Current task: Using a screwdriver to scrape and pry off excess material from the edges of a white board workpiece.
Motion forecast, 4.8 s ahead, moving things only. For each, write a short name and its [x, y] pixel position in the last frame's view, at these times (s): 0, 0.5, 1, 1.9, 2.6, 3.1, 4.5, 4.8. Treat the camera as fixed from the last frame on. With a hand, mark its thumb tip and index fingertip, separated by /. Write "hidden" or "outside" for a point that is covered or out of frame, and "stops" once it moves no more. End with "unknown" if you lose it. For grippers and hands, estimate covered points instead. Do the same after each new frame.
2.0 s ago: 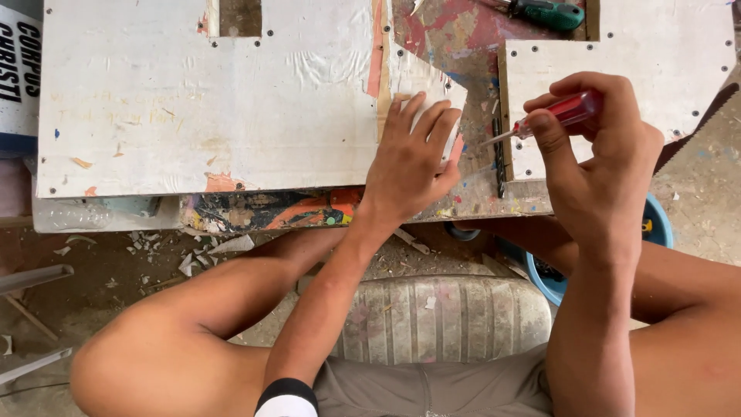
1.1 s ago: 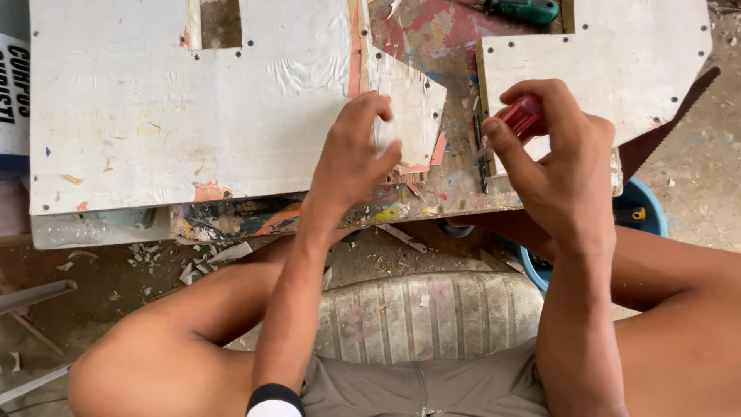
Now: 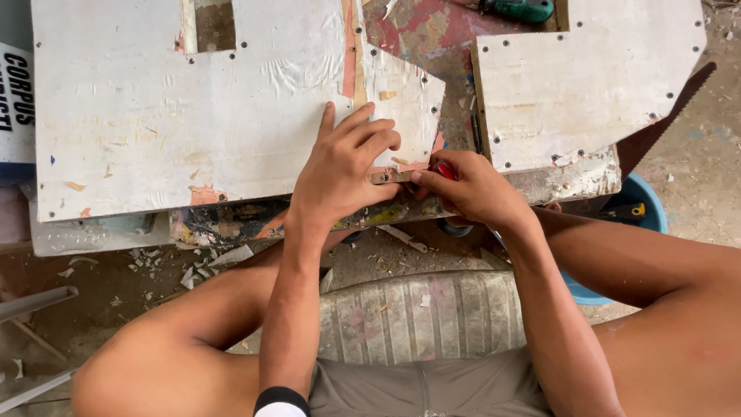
red-handled screwdriver: [445, 173] [442, 173] [439, 174] [442, 175] [441, 177] [440, 177] [452, 175] [464, 184]
left hand: [396, 185]/[396, 151] [400, 178]/[386, 159] [395, 181]/[388, 147] [407, 181]/[390, 141] [409, 182]/[385, 114] [408, 180]/[387, 113] [431, 146]/[433, 146] [423, 143]/[429, 146]
right hand: [407, 172]/[422, 189] [415, 172]/[427, 181] [410, 176]/[423, 185] [411, 177]/[434, 194] [411, 177]/[429, 197] [410, 176]/[434, 198] [416, 171]/[427, 188] [462, 123]/[429, 175]

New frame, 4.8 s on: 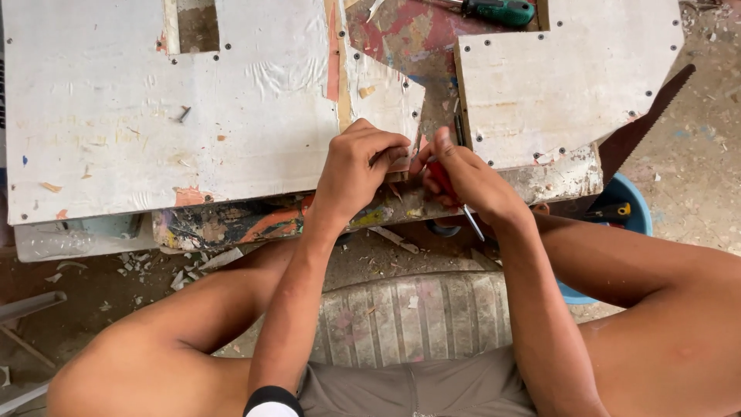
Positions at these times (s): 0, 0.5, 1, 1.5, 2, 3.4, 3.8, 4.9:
red-handled screwdriver: [446, 185] [466, 138] [440, 121] [433, 158] [436, 161] [426, 153] [472, 136] [459, 141]
small black screw: hidden hidden [406, 153] [407, 151] [407, 151] [407, 151] [382, 122] [405, 150]
left hand: [405, 145]/[410, 148] [409, 155]/[413, 145] [408, 159]/[401, 136] [409, 158]/[389, 148] [407, 153]/[385, 156] [410, 151]/[386, 157] [390, 131]/[365, 114] [400, 144]/[407, 142]
right hand: [442, 125]/[413, 177] [448, 146]/[452, 122] [446, 155]/[444, 116] [450, 204]/[453, 201] [455, 207]/[457, 208] [442, 199]/[450, 201] [494, 180]/[484, 196] [479, 185]/[468, 199]

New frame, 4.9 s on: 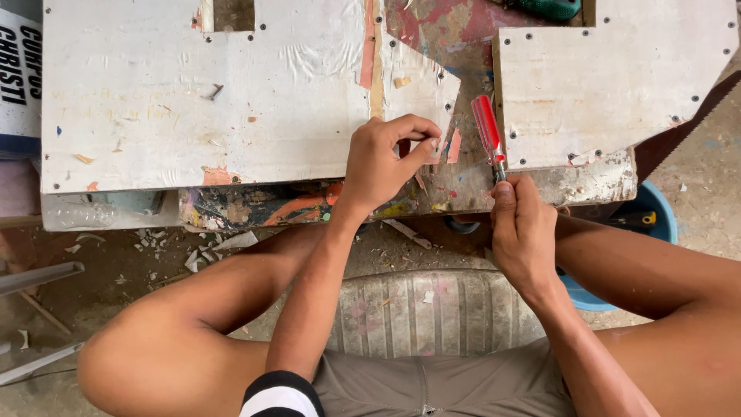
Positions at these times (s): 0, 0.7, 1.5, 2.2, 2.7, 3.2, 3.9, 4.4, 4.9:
red-handled screwdriver: [491, 138] [492, 138] [499, 134] [494, 137] [622, 178] [594, 196] [487, 35] [485, 58] [476, 54]
small black screw: [437, 144] [441, 147] [443, 145] [442, 147] [446, 108] stops
left hand: [431, 137]/[440, 135] [433, 146]/[441, 144] [438, 153]/[443, 147] [438, 153]/[444, 143] [443, 112]/[453, 109] [443, 115]/[438, 122] [394, 122]/[403, 105] [503, 27]/[518, 22] [483, 21]/[513, 20]
right hand: [508, 184]/[496, 198] [511, 184]/[498, 198] [514, 183]/[499, 196] [510, 183]/[497, 197] [540, 177]/[529, 175] [523, 183]/[521, 171] [453, 89]/[460, 86] [465, 95]/[479, 81] [469, 94]/[470, 91]

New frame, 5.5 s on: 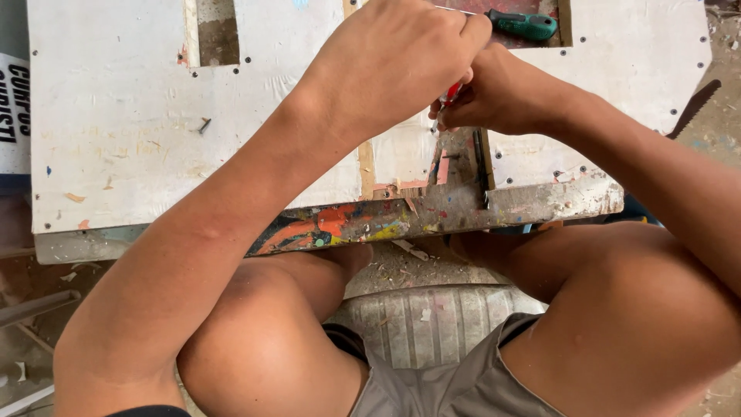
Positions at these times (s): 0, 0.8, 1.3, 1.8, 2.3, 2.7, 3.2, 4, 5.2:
red-handled screwdriver: [450, 95] [441, 114] [436, 123] [428, 117] [429, 129] [433, 113] [441, 86] [436, 103] hidden
left hand: [444, 50]/[452, 52] [426, 40]/[443, 38] [475, 63]/[429, 58] [445, 64]/[419, 45] [455, 79]/[460, 65] [480, 61]/[456, 45] outside/[422, 21] outside outside/[501, 9]
right hand: [450, 122]/[440, 110] [429, 77]/[424, 82] [439, 100]/[430, 103] [408, 94]/[403, 91] [426, 101]/[426, 95] [451, 76]/[462, 70] [463, 1]/[448, 64] [470, 19]/[477, 88] [449, 42]/[439, 82]

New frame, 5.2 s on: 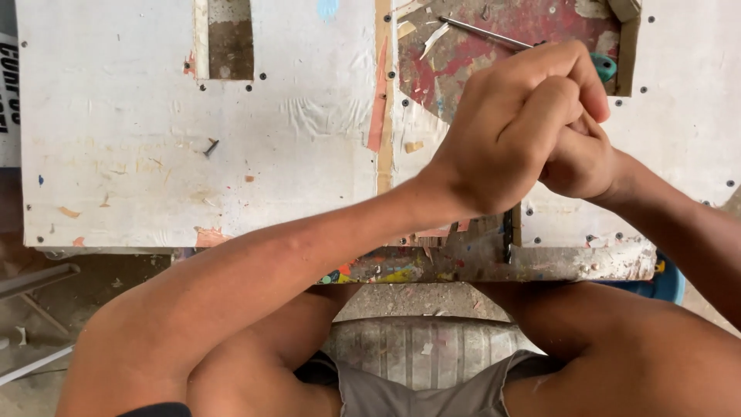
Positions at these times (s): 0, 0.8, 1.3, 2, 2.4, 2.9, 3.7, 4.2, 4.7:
red-handled screwdriver: hidden [522, 160] [492, 205] [488, 206] [483, 201] [480, 197] [485, 200] [482, 191] [498, 180]
left hand: [566, 89]/[595, 124] [481, 93]/[510, 74] [436, 261]/[479, 150] [443, 260]/[469, 151] [462, 254]/[468, 157] [474, 254]/[466, 153] [483, 249]/[461, 151] [504, 245]/[466, 129] [490, 254]/[473, 133]
right hand: [506, 101]/[487, 140] [519, 97]/[524, 165] [486, 118]/[512, 200] [480, 113]/[511, 190] [471, 108]/[505, 186] [455, 100]/[490, 179] [461, 129]/[517, 192] [455, 105]/[496, 179] [478, 96]/[500, 170]

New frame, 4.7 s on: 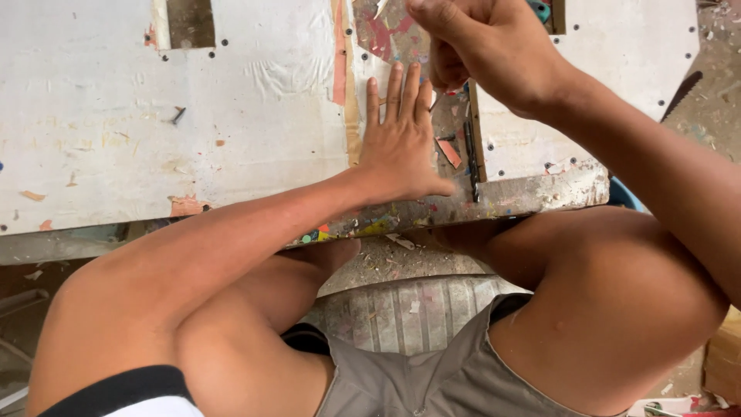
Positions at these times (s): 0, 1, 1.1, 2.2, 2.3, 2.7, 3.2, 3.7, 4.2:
red-handled screwdriver: [447, 90] [443, 96] [440, 97] [436, 49] [428, 47] [415, 57] [424, 58] [427, 57] [431, 50]
left hand: [458, 194]/[428, 78] [434, 194]/[424, 92] [427, 178]/[428, 96] [363, 63]/[369, 55] [361, 55]/[363, 57] [366, 45]/[351, 60] [370, 48]/[355, 59] [370, 48]/[361, 53] [375, 47]/[360, 61]
right hand: [417, 6]/[448, 81] [409, 28]/[441, 85] [396, 35]/[437, 88] outside/[443, 24] outside/[422, 22] outside/[404, 32] outside/[440, 27] outside/[453, 33] outside/[422, 33]

